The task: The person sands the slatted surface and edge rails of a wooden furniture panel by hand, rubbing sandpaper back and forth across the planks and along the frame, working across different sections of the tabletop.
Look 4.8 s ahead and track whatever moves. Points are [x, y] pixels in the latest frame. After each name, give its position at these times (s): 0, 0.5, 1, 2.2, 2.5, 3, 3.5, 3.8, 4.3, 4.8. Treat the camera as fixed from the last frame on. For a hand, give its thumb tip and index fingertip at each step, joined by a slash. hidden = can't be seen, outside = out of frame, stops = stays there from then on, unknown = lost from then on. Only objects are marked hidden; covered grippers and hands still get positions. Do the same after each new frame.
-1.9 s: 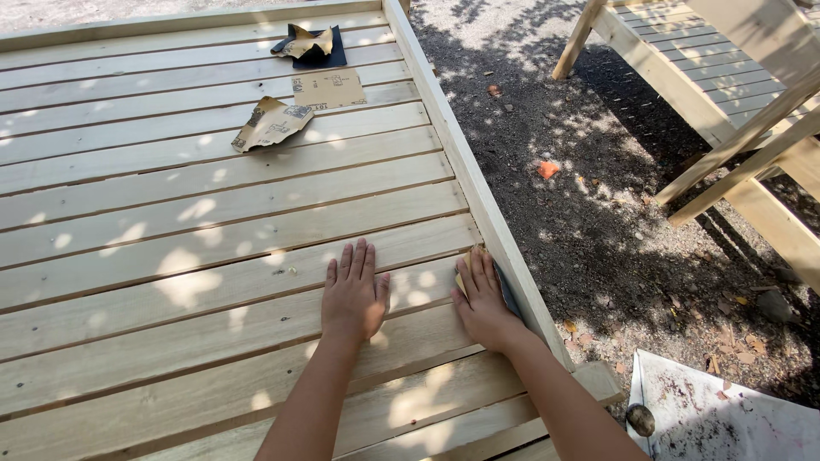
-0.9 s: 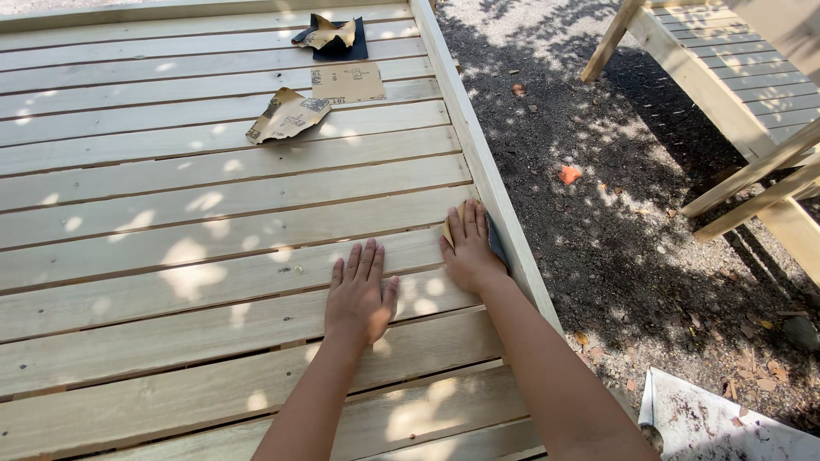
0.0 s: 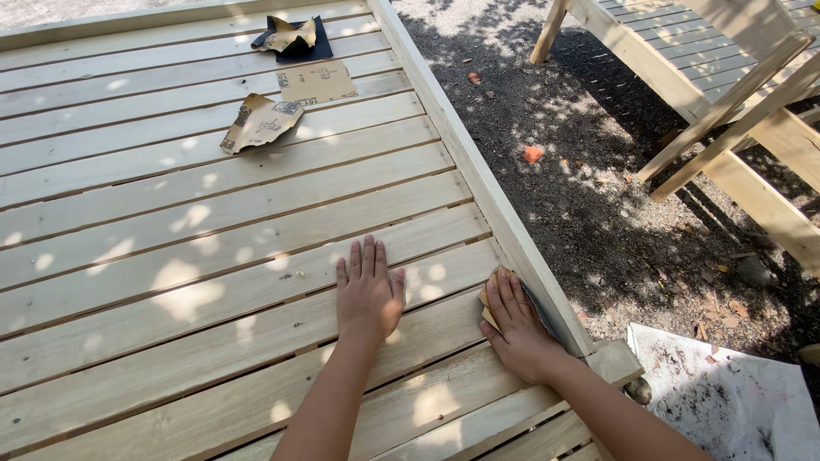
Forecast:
tan sandpaper sheet with dark grit side: [512, 305] [514, 305] [486, 252] [421, 144] [453, 209] [430, 157] [420, 131] [452, 185] [414, 121] [457, 189]
left hand: [400, 272]/[376, 243] [401, 269]/[377, 240] [399, 271]/[376, 243] [365, 187]/[334, 164] [371, 184]/[341, 157] [370, 174]/[346, 149] stops
right hand: [481, 321]/[491, 278] [481, 326]/[491, 281] [439, 261]/[446, 221] [386, 149]/[393, 123] [415, 220]/[419, 185] [391, 161]/[403, 130] [384, 131]/[392, 103] [417, 190]/[423, 158] [383, 122]/[390, 97] [426, 204]/[430, 174]

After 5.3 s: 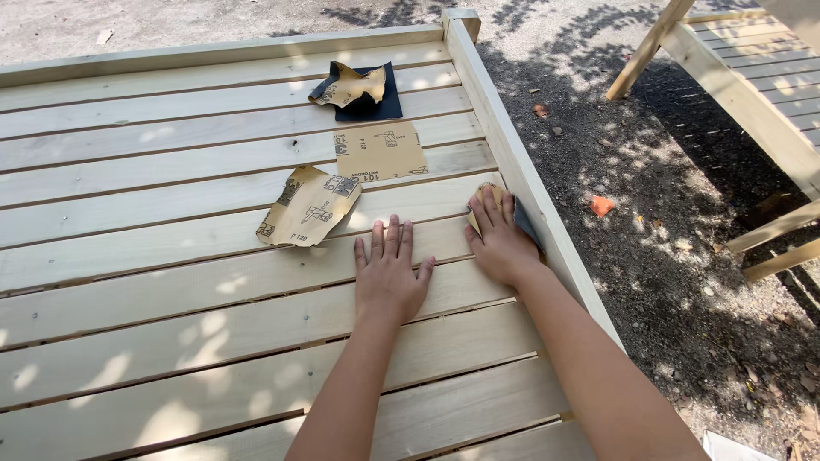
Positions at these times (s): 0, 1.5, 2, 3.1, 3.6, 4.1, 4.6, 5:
tan sandpaper sheet with dark grit side: [501, 218] [495, 203] [551, 324] [517, 245] [511, 235] [499, 212] [541, 307] [499, 212]
right hand: [465, 228]/[472, 195] [453, 208]/[462, 173] [507, 340]/[512, 291] [475, 255]/[483, 214] [472, 247]/[481, 210] [460, 216]/[470, 182] [492, 317]/[493, 270] [460, 217]/[470, 180]

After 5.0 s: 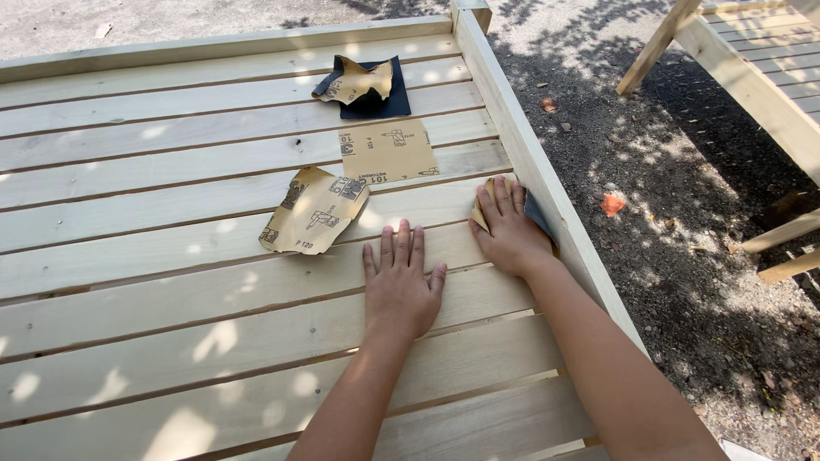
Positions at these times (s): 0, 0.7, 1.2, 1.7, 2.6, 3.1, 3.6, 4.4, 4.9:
tan sandpaper sheet with dark grit side: [511, 215] [544, 313] [508, 209] [522, 264] [520, 233] [540, 280] [534, 262] [494, 268] [430, 273]
left hand: [440, 264]/[415, 227] [441, 261]/[416, 222] [441, 258]/[417, 221] [444, 262]/[417, 225] [442, 263]/[416, 226] [441, 260]/[417, 223] [443, 262]/[417, 224] [421, 269]/[467, 267] [451, 294]/[455, 269]
right hand: [470, 219]/[480, 181] [488, 336]/[490, 281] [454, 213]/[464, 175] [464, 274]/[473, 224] [464, 235]/[476, 194] [483, 288]/[493, 242] [475, 252]/[485, 210] [530, 247]/[501, 241] [547, 271]/[579, 219]

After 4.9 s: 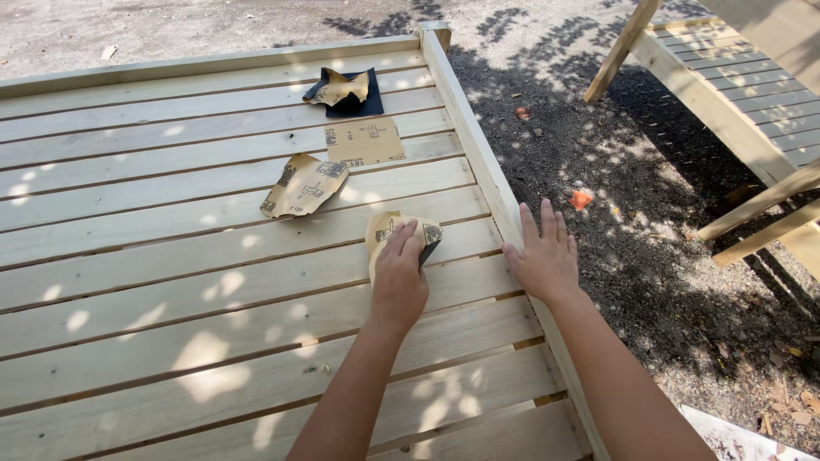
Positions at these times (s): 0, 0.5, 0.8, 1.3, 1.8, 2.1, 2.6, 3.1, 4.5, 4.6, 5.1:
tan sandpaper sheet with dark grit side: [401, 242] [399, 214] [428, 245] [428, 248] [445, 250] [429, 203] [403, 218] [402, 230] [394, 206] [397, 234] [390, 201]
left hand: [419, 260]/[421, 237] [440, 227]/[424, 197] [467, 270]/[454, 237] [470, 263]/[459, 232] [487, 270]/[480, 235] [472, 212]/[459, 185] [445, 228]/[435, 200] [440, 246]/[429, 217] [434, 219]/[422, 193] [437, 251]/[428, 221] [434, 207]/[420, 179]
right hand: [500, 241]/[523, 197] [499, 245]/[516, 209] [493, 244]/[511, 205] [483, 230]/[502, 193] [488, 235]/[506, 198] [492, 228]/[509, 192] [458, 262]/[465, 233] [453, 256]/[459, 227] [444, 232]/[450, 208] stops

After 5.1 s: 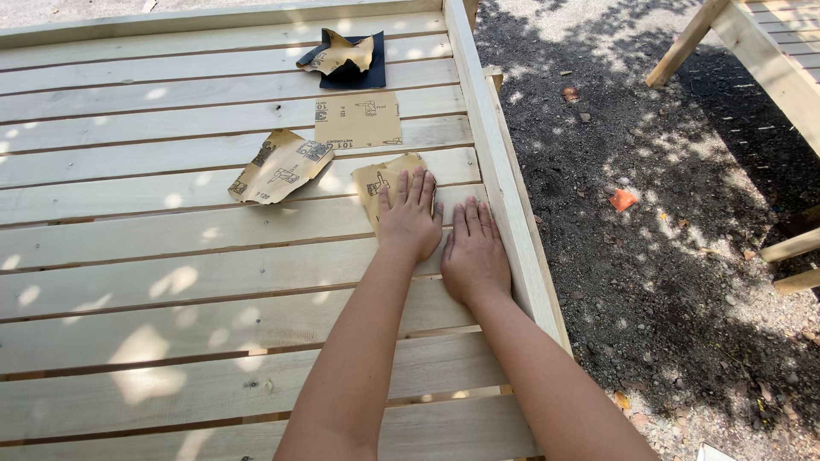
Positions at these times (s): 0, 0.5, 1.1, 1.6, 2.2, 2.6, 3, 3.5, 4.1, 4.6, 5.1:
tan sandpaper sheet with dark grit side: [392, 191] [398, 201] [395, 222] [391, 273] [394, 272] [397, 188] [392, 245] [392, 265] [396, 242] [408, 184] [397, 199]
left hand: [441, 202]/[430, 167] [439, 219]/[433, 186] [438, 240]/[431, 205] [433, 301]/[432, 259] [435, 293]/[430, 252] [441, 207]/[432, 174] [432, 271]/[431, 233] [433, 289]/[433, 249] [434, 272]/[434, 234] [449, 203]/[446, 172] [434, 213]/[428, 182]

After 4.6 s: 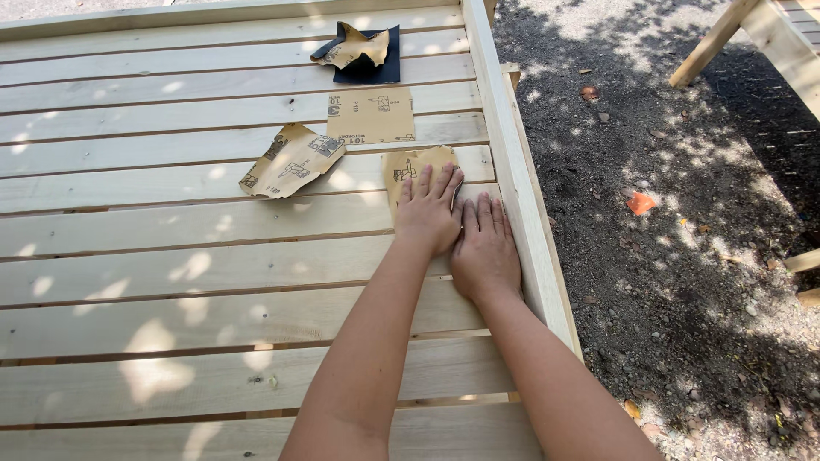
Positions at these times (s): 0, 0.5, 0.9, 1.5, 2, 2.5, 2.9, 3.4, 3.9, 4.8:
tan sandpaper sheet with dark grit side: [420, 182] [408, 197] [400, 268] [403, 259] [409, 191] [389, 188] [382, 270] [383, 244] [385, 192] [398, 264]
left hand: [462, 203]/[460, 171] [447, 213]/[441, 181] [439, 292]/[436, 251] [440, 282]/[438, 243] [447, 212]/[441, 178] [430, 203]/[419, 171] [418, 297]/[412, 254] [420, 270]/[407, 231] [426, 210]/[408, 176] [434, 290]/[434, 251]

